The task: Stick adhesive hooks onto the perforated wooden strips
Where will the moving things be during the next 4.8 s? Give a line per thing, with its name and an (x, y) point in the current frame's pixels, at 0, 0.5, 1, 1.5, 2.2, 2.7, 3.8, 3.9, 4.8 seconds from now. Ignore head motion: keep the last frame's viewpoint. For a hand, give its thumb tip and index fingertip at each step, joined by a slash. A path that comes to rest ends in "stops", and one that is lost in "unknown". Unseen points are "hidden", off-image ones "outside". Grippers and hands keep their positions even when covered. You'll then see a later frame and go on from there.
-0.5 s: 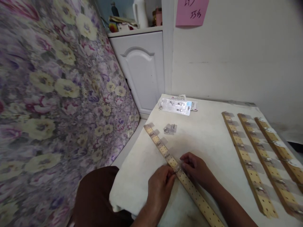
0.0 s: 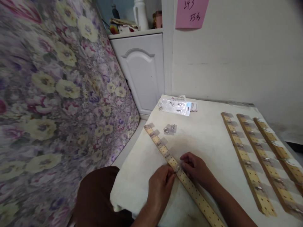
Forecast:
perforated wooden strip: (178, 171) (178, 171) (178, 171) (178, 170) (178, 172) (178, 171) (173, 167) (174, 168) (183, 179)
clear adhesive hook: (172, 129) (172, 129) (172, 129) (172, 129) (172, 129) (172, 129) (182, 133) (186, 140) (201, 197)
left hand: (173, 175)/(174, 176) (171, 173)/(173, 172) (171, 176)/(177, 169) (172, 176)/(178, 171) (172, 175)/(178, 172) (169, 175)/(177, 170) (168, 172)/(173, 169) (168, 172)/(172, 169) (201, 200)/(201, 197)
right hand: (184, 164)/(182, 161) (183, 165)/(182, 161) (184, 164)/(182, 161) (184, 164)/(181, 160) (180, 172)/(179, 161) (180, 173)/(179, 159) (183, 131)/(184, 130) (188, 139)/(188, 137) (203, 191)/(204, 189)

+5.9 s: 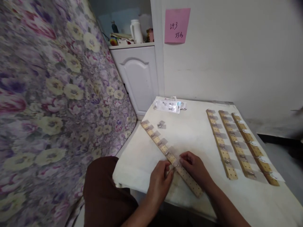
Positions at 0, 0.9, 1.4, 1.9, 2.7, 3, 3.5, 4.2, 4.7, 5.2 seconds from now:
left hand: (172, 171)/(172, 167) (172, 169)/(173, 167) (169, 173)/(173, 166) (169, 178)/(175, 165) (169, 177)/(175, 165) (169, 177)/(175, 166) (170, 176)/(175, 166) (170, 176)/(175, 167) (170, 177)/(175, 167) (166, 179)/(173, 168)
right hand: (182, 161)/(181, 158) (181, 161)/(181, 158) (182, 160)/(181, 158) (182, 160)/(181, 158) (182, 160)/(181, 159) (182, 160)/(181, 158) (182, 160)/(180, 156) (180, 166)/(179, 157) stops

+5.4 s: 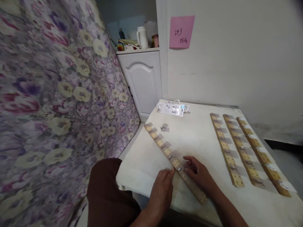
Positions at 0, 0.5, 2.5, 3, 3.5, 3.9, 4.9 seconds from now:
clear adhesive hook: (165, 127) (165, 127) (177, 128) (166, 131) (178, 136) (196, 181) (192, 179)
clear adhesive hook: (166, 129) (166, 129) (166, 129) (164, 132) (176, 136) (187, 142) (187, 142)
left hand: (169, 183)/(177, 171) (174, 179)/(179, 168) unknown
right hand: (186, 168)/(184, 159) (188, 166)/(185, 159) (176, 128)/(178, 131) (168, 134)/(167, 132) (179, 136)/(178, 139) (199, 178)/(196, 180) (197, 175)/(192, 171)

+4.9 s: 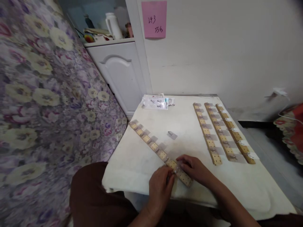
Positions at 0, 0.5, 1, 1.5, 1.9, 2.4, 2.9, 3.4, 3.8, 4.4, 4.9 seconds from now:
left hand: (172, 175)/(173, 172) (168, 180)/(173, 173) (167, 183)/(175, 172) (167, 184)/(176, 172) stops

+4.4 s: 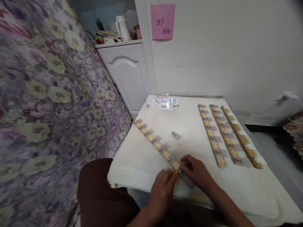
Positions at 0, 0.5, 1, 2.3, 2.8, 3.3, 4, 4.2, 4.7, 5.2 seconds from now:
clear adhesive hook: (176, 136) (176, 136) (176, 136) (173, 135) (181, 143) (191, 175) (191, 177) stops
right hand: (182, 167)/(182, 162) (182, 167)/(182, 161) (187, 167)/(184, 161) (176, 138)/(177, 135) (184, 140)/(182, 141) (193, 171)/(193, 171) stops

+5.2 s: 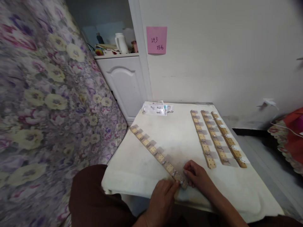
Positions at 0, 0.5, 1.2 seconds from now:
right hand: (184, 172)/(187, 172) (183, 178)/(183, 170) (184, 176)/(184, 170)

